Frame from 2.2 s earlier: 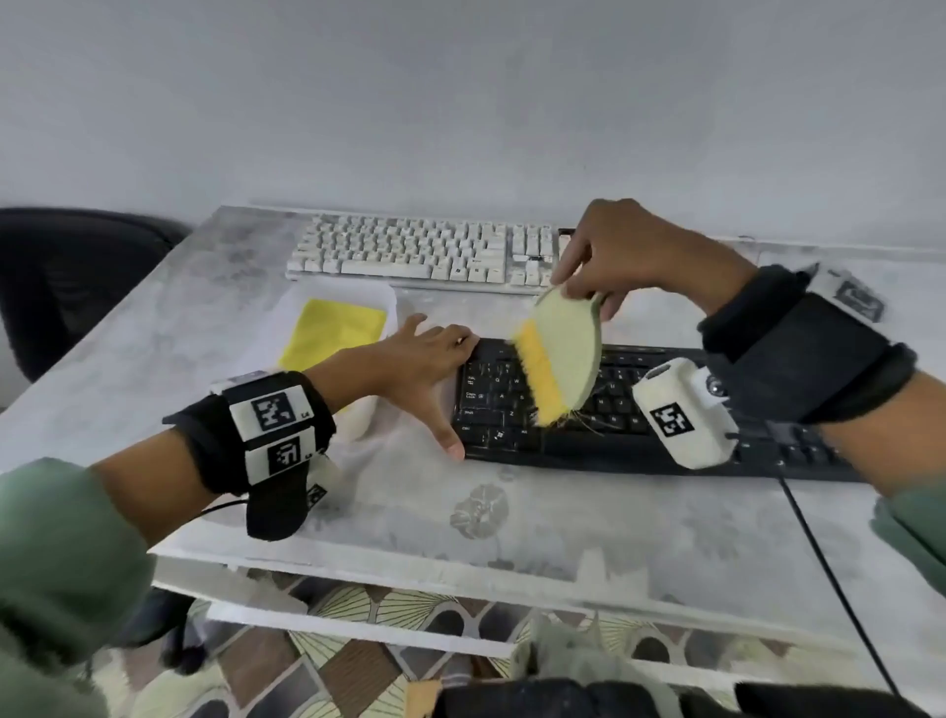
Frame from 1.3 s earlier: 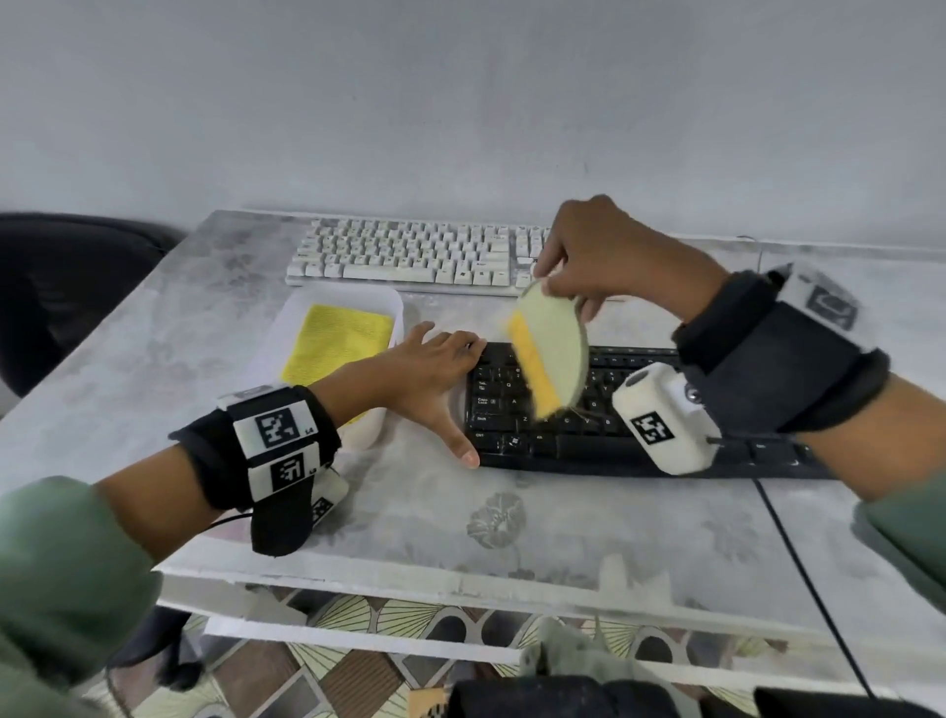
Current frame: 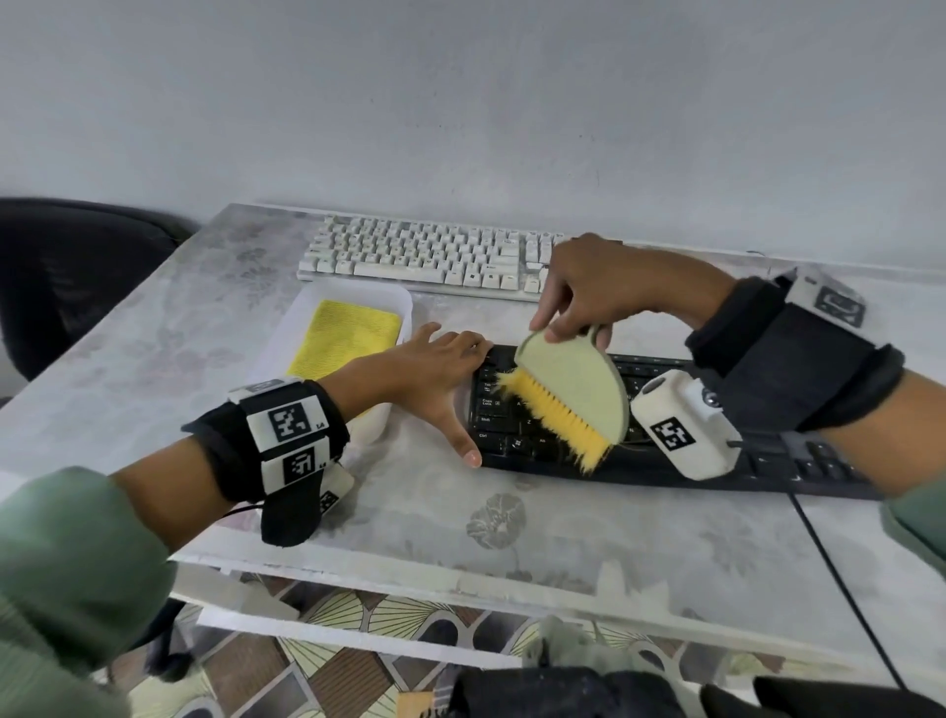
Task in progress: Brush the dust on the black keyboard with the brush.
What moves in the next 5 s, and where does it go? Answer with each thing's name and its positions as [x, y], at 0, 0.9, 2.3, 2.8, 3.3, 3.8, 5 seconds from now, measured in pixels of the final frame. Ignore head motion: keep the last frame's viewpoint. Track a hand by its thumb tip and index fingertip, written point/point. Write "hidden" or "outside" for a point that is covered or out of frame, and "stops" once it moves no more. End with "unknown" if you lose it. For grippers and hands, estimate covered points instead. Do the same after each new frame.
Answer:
pale green hand brush with yellow bristles: [566, 397] [536, 355] [528, 394] [561, 413] [528, 388] [574, 414] [588, 432]
left hand: [479, 465]/[487, 343] [483, 462]/[476, 349] [481, 466]/[484, 359] [476, 465]/[475, 358] [480, 468]/[478, 359] [482, 468]/[479, 356] [467, 469]/[483, 352]
right hand: [546, 340]/[530, 329] [528, 298]/[517, 291] [500, 341]/[481, 339] [517, 366]/[497, 363] [492, 343]/[472, 340] [522, 369]/[499, 369] [540, 389]/[512, 387]

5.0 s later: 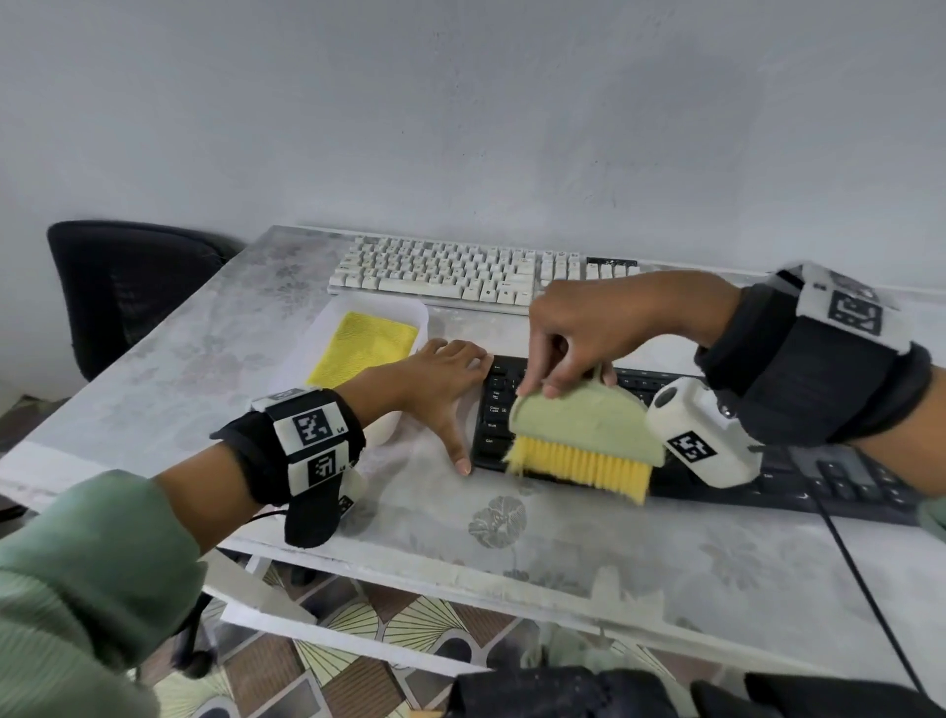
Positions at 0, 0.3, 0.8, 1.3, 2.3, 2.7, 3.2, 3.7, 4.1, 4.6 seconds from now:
pale green hand brush with yellow bristles: [584, 437] [586, 435] [577, 427] [552, 459] [585, 367] [570, 386] [582, 379] [555, 377] [542, 358] [548, 368]
right hand: [538, 394]/[514, 392] [540, 399]/[513, 397] [537, 392]/[513, 386] [559, 390]/[545, 387] [587, 310]/[576, 297] [565, 325]/[551, 319] [576, 323]/[563, 312] [545, 322]/[536, 314] [542, 302]/[534, 295] [548, 316]/[538, 307]

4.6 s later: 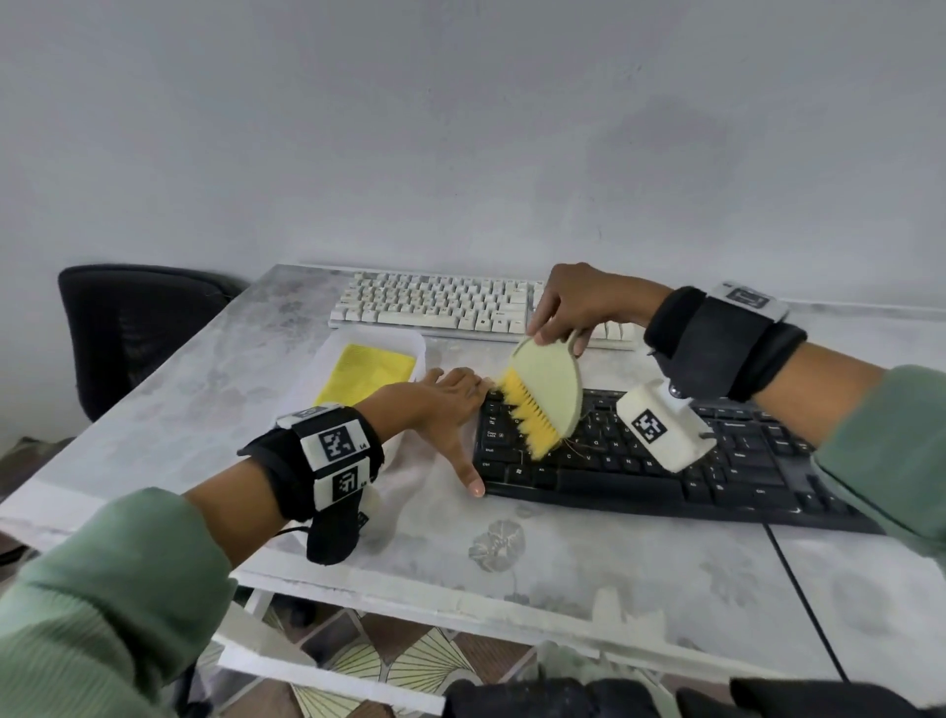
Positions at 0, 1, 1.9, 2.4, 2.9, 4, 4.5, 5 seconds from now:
pale green hand brush with yellow bristles: [542, 392] [572, 448] [661, 455] [610, 461] [644, 494] [720, 413] [774, 414] [910, 516]
left hand: [476, 488]/[485, 375] [477, 490]/[486, 375] [514, 493]/[528, 377] [516, 490]/[526, 376] [515, 490]/[525, 376] [567, 496]/[584, 381] [623, 500]/[638, 385] [690, 504]/[701, 394]
right hand: [540, 343]/[530, 334] [552, 390]/[534, 384] [644, 400]/[622, 390] [602, 400]/[582, 390] [616, 430]/[591, 419] [718, 359]/[703, 346] [776, 363]/[762, 348] [888, 445]/[859, 434]

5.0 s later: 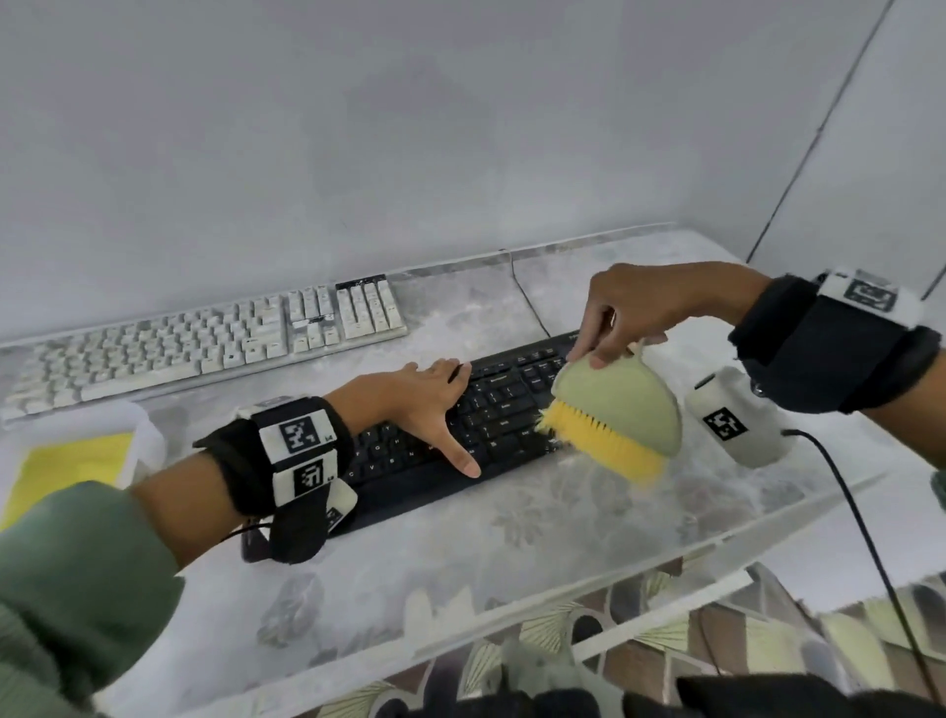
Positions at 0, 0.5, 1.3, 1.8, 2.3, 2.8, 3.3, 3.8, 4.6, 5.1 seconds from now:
pale green hand brush with yellow bristles: [615, 415] [635, 426] [584, 373] [592, 422] [581, 417] [626, 411] [625, 440] [646, 436] [590, 404] [604, 395]
left hand: [475, 471]/[467, 361] [483, 468]/[473, 355] [488, 471]/[468, 361] [490, 477]/[466, 360] [490, 477]/[466, 360] [490, 475]/[464, 359] [489, 473]/[463, 358] [495, 477]/[463, 358] [481, 492]/[460, 362] [486, 480]/[469, 363]
right hand: [588, 364]/[570, 361] [608, 381]/[589, 378] [589, 322]/[572, 313] [601, 361]/[588, 356] [601, 373]/[591, 363] [619, 362]/[597, 354] [615, 387]/[596, 383] [630, 394]/[598, 381] [574, 388]/[536, 388] [585, 382]/[546, 386]

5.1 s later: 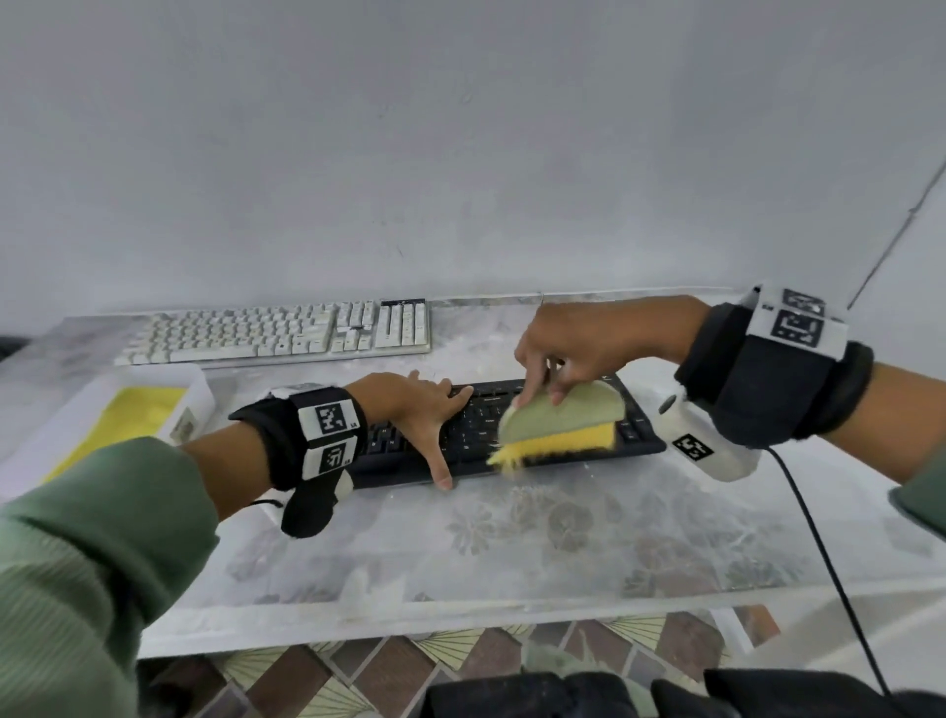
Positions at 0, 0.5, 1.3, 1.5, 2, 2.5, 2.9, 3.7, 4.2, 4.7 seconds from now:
pale green hand brush with yellow bristles: [559, 422] [560, 401] [561, 408] [561, 402] [595, 411] [571, 421] [538, 402] [553, 437] [542, 463] [560, 410]
right hand: [542, 406]/[507, 404] [535, 382]/[500, 379] [546, 387]/[513, 391] [548, 378]/[513, 382] [568, 387]/[534, 394] [553, 397]/[530, 410] [560, 361]/[551, 342] [561, 384]/[546, 370] [535, 409]/[514, 398] [570, 363]/[559, 346]

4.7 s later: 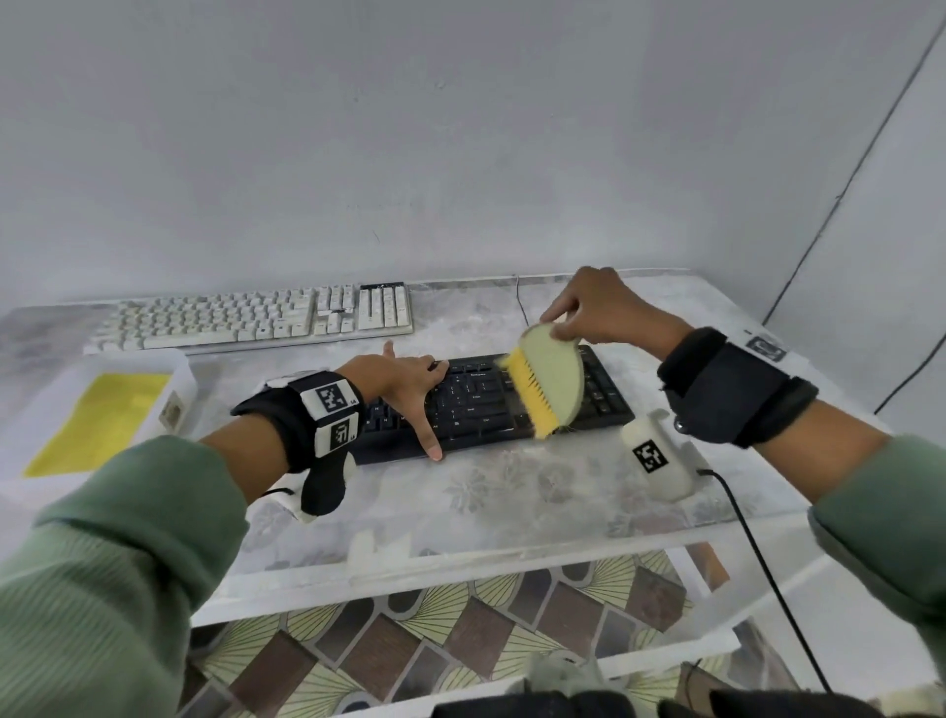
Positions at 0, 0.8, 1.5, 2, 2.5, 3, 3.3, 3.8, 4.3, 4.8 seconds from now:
pale green hand brush with yellow bristles: [545, 378] [543, 429] [558, 438] [551, 457] [526, 480] [504, 494] [522, 478] [500, 433] [480, 429] [502, 432]
left hand: [442, 453]/[444, 356] [443, 453]/[444, 358] [439, 455]/[447, 356] [443, 465]/[450, 332] [447, 470]/[451, 328] [445, 468]/[452, 330] [444, 469]/[451, 331] [441, 468]/[450, 335] stops
right hand: [554, 333]/[543, 319] [561, 381]/[553, 373] [572, 386]/[561, 375] [583, 418]/[580, 404] [578, 453]/[575, 436] [556, 456]/[551, 440] [554, 432]/[547, 418] [497, 414]/[477, 395] [474, 401]/[498, 396] [499, 405]/[528, 402]

